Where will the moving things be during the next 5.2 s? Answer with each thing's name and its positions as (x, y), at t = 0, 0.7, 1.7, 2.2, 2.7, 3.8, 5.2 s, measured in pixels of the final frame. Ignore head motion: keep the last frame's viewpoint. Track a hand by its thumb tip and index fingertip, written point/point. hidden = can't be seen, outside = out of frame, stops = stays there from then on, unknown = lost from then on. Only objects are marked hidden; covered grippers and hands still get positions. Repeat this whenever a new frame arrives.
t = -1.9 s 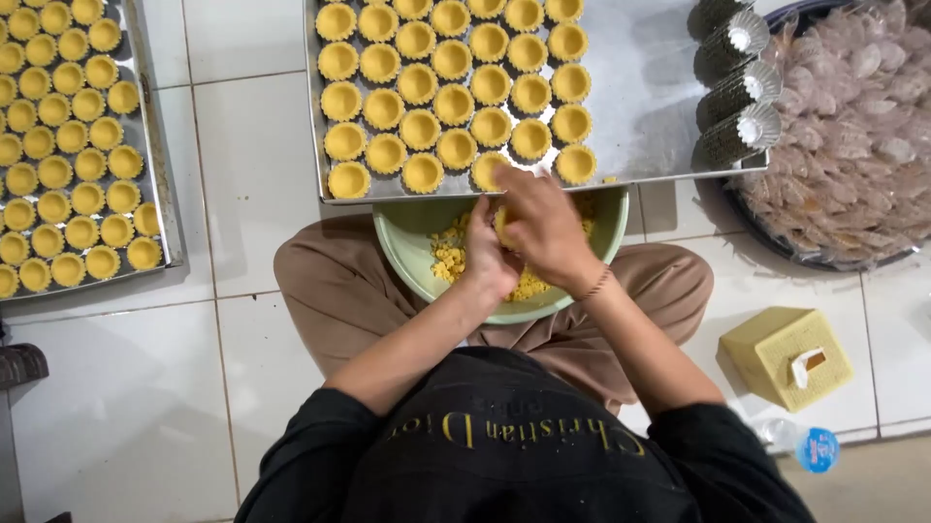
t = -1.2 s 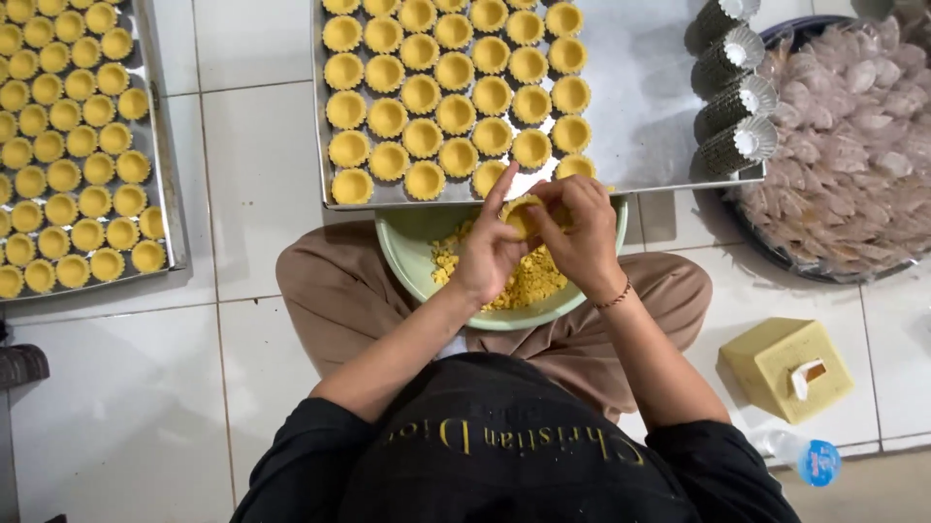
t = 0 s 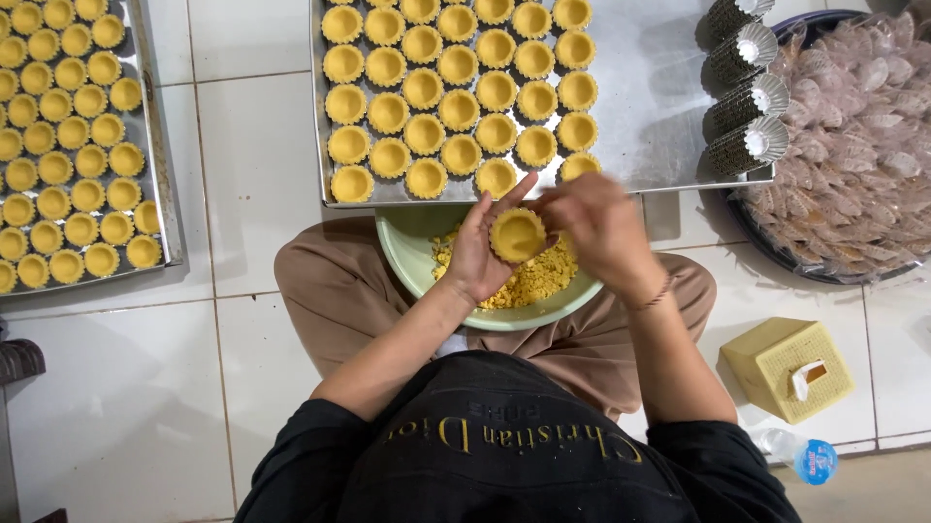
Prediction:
fluted metal tart mold lined with yellow dough: (518, 235) (554, 207) hidden hidden hidden hidden hidden
left hand: (488, 189)/(531, 172) (499, 211)/(528, 220) (500, 292)/(492, 277) (492, 318)/(480, 296) (496, 307)/(468, 287) (524, 256)/(524, 215) (477, 237)/(477, 245)
right hand: (549, 200)/(544, 198) (541, 230)/(540, 190) (572, 185)/(508, 195) (445, 241)/(462, 230) (481, 276)/(486, 280) (539, 198)/(515, 207) (536, 187)/(540, 186)

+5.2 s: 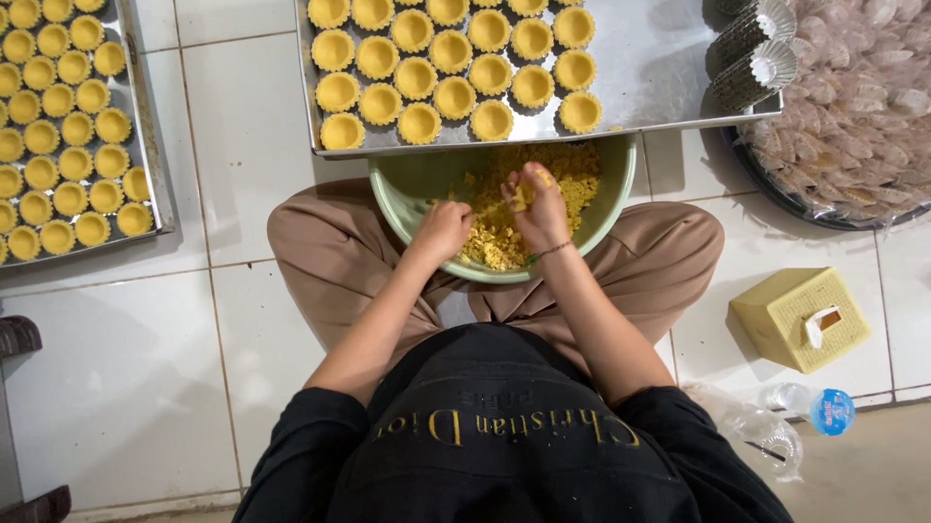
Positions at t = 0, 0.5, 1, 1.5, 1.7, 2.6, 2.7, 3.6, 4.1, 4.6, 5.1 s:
fluted metal tart mold: hidden hidden hidden (464, 169) hidden hidden hidden (456, 199) (481, 215) (489, 214) (489, 219)
left hand: (470, 221)/(470, 229) (458, 180)/(493, 173) (449, 189)/(473, 187) (451, 218)/(469, 212) (448, 223)/(464, 216) (478, 177)/(470, 174) (482, 163)/(465, 172) (442, 204)/(455, 182) (465, 199)/(485, 186) (467, 213)/(483, 191) (479, 233)/(488, 195)
right hand: (529, 166)/(534, 165) (505, 176)/(497, 182) (576, 176)/(579, 184) (478, 202)/(479, 212) (461, 181)/(454, 166) (455, 268)/(474, 279) (458, 270)/(478, 276) (475, 281)/(472, 269) (483, 225)/(481, 189) (492, 214)/(486, 194) (490, 225)/(482, 206)

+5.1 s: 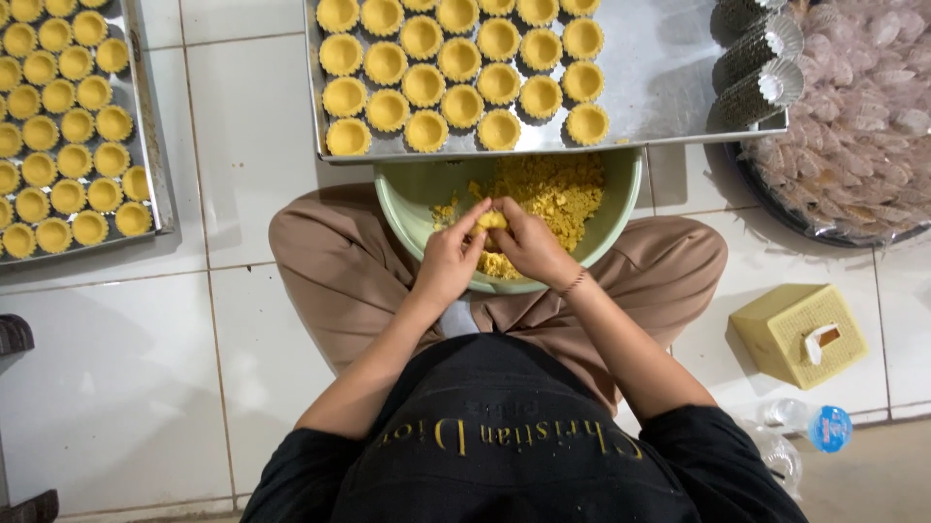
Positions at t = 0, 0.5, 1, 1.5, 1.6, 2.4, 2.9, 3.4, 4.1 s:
left hand: (481, 236)/(491, 198) (494, 232)/(490, 170) (487, 232)/(521, 168) (490, 240)/(512, 166) (487, 237)/(509, 171) (481, 233)/(511, 172) (492, 223)/(498, 188) (497, 224)/(503, 179) (495, 224)/(496, 166)
right hand: (492, 228)/(484, 209) (508, 221)/(501, 205) (503, 234)/(514, 228) (507, 236)/(514, 223) (507, 238)/(515, 224) (505, 231)/(514, 229) (507, 209)/(505, 198) (507, 209)/(512, 221) (506, 213)/(508, 229)

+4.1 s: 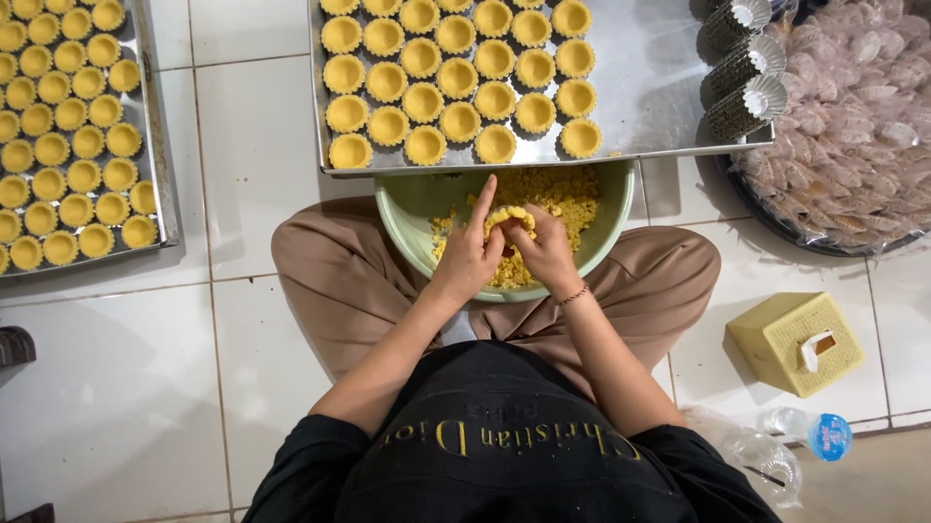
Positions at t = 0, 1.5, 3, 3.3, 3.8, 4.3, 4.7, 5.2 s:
left hand: (497, 231)/(497, 176) (506, 224)/(492, 167) (516, 244)/(520, 216) (502, 233)/(508, 222) (505, 247)/(518, 218) (503, 242)/(511, 216) (507, 250)/(511, 225) (509, 246)/(518, 230)
right hand: (508, 221)/(509, 237) (512, 218)/(513, 229) (510, 239)/(522, 195) (485, 248)/(487, 198) (502, 280)/(514, 204) (531, 216)/(537, 186) (505, 256)/(517, 194) (513, 252)/(527, 192)

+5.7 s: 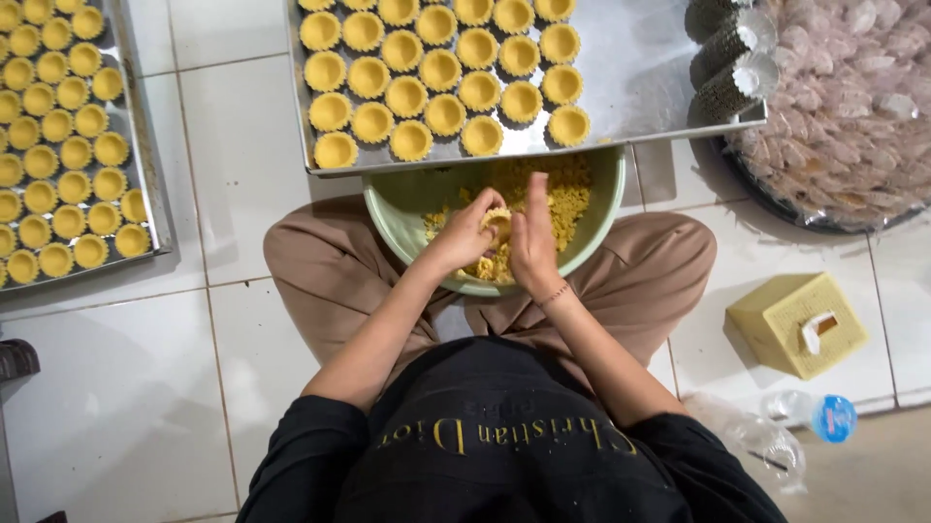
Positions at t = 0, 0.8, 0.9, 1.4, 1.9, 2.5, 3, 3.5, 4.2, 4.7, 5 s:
left hand: (494, 228)/(505, 208) (495, 232)/(501, 182) (493, 237)/(504, 185) (490, 247)/(508, 193) (503, 239)/(508, 185) (510, 238)/(504, 171) (502, 235)/(507, 174) (500, 240)/(507, 170) (490, 246)/(507, 187) (493, 245)/(511, 189) (506, 221)/(518, 204)
right hand: (517, 219)/(534, 174) (499, 223)/(501, 198) (494, 230)/(495, 201) (497, 237)/(506, 219) (504, 224)/(516, 216) (506, 220)/(512, 208) (505, 224)/(510, 214) (507, 221)/(513, 211) (506, 231)/(509, 220) (509, 232)/(515, 223) (466, 294)/(454, 237)

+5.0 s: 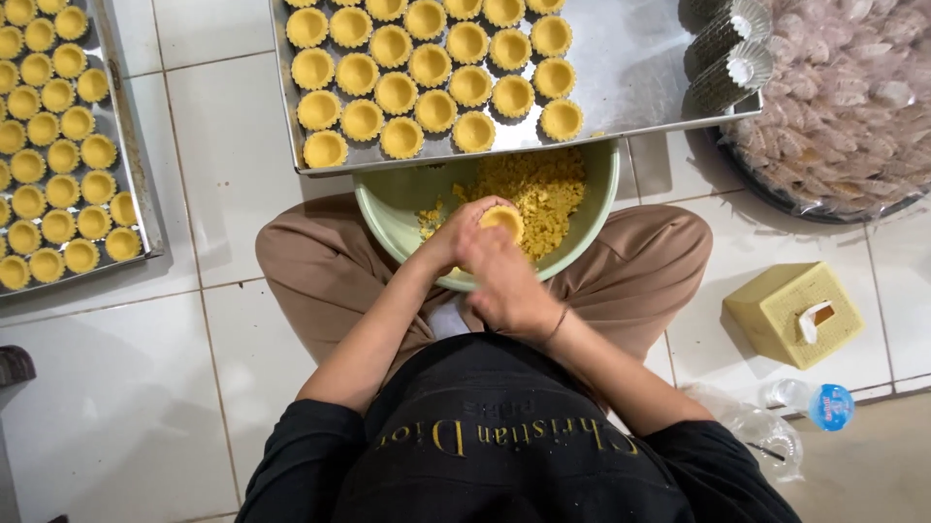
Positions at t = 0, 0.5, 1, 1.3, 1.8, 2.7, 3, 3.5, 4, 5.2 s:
left hand: (505, 219)/(517, 201) (496, 235)/(506, 213) (501, 240)/(509, 212) (507, 228)/(514, 211) (493, 228)/(511, 227) (494, 243)/(502, 229) (492, 244)/(508, 196) (497, 237)/(511, 206) (505, 244)/(509, 208) (498, 227)/(504, 200)
right hand: (465, 294)/(452, 236) (495, 260)/(498, 197) (475, 262)/(489, 203) (476, 283)/(473, 221) (468, 301)/(461, 239) (514, 231)/(526, 185) (489, 294)/(463, 251) (471, 309)/(454, 260) (486, 239)/(514, 171) (500, 222)/(503, 190)

